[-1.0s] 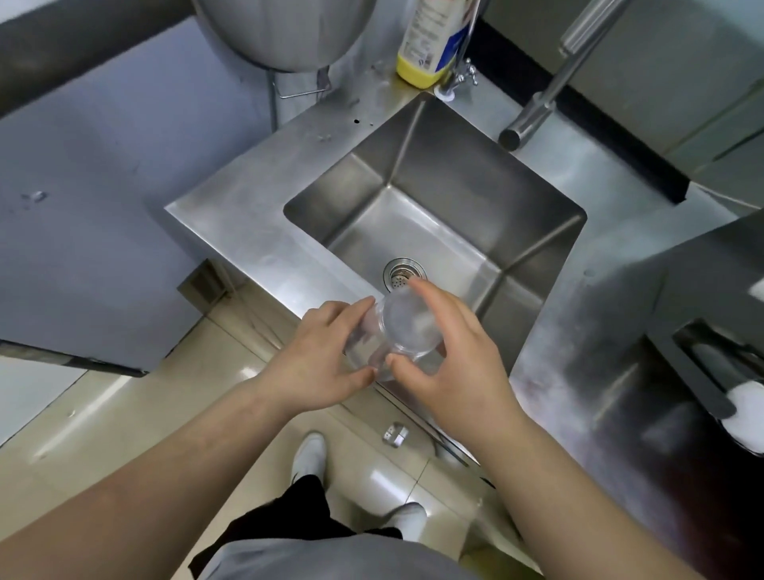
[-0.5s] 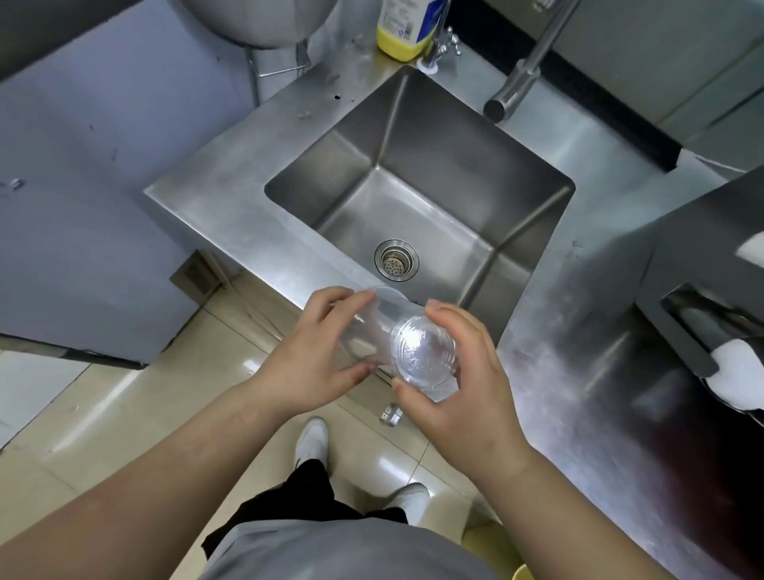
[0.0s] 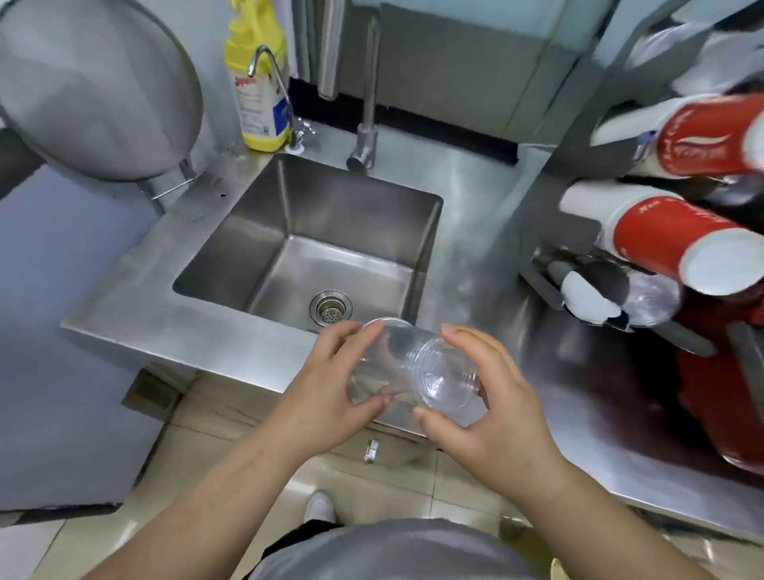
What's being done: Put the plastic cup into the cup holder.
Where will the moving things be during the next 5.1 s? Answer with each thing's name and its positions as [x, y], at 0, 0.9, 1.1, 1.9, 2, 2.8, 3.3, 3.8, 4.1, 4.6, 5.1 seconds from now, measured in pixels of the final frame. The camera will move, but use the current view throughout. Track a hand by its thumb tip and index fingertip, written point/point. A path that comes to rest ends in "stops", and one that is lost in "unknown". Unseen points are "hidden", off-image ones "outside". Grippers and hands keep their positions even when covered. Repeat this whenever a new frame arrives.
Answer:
clear plastic cup: [412, 366] outside outside outside outside outside outside outside outside [753, 161] [750, 161]
left hand: [387, 398]/[384, 321] outside outside outside outside outside outside outside outside outside/[763, 129] outside
right hand: [420, 410]/[437, 328] outside unknown

